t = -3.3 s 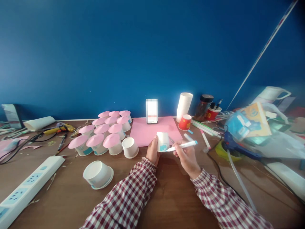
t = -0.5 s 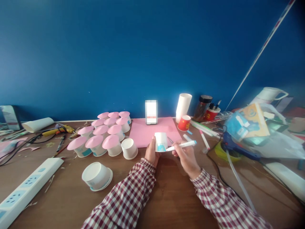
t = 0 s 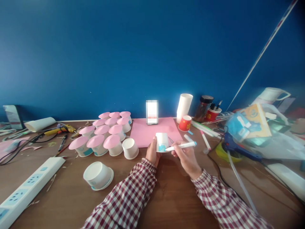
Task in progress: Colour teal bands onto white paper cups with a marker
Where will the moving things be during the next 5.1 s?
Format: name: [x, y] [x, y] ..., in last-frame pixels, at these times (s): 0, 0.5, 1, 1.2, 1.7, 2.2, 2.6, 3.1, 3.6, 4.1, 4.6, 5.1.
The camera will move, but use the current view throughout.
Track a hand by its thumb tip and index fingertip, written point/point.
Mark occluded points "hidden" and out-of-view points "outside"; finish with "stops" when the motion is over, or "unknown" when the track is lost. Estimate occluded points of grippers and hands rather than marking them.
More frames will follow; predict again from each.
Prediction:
right hand: [174, 144]/[172, 148] [174, 144]/[172, 148] [173, 144]/[172, 148] [174, 144]/[172, 148] [173, 146]/[172, 149] [174, 146]/[172, 150] [173, 146]/[172, 149] [172, 149]/[171, 151] [171, 150]/[170, 153] [176, 144]/[175, 147] stops

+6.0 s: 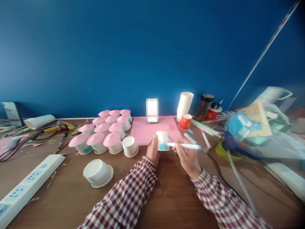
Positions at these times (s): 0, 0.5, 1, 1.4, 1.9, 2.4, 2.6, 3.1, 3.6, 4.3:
white marker with teal end: [183, 146] [185, 147] [183, 152] [182, 152] stops
right hand: [176, 142]/[174, 145] [176, 143]/[174, 141] [173, 148]/[171, 146] stops

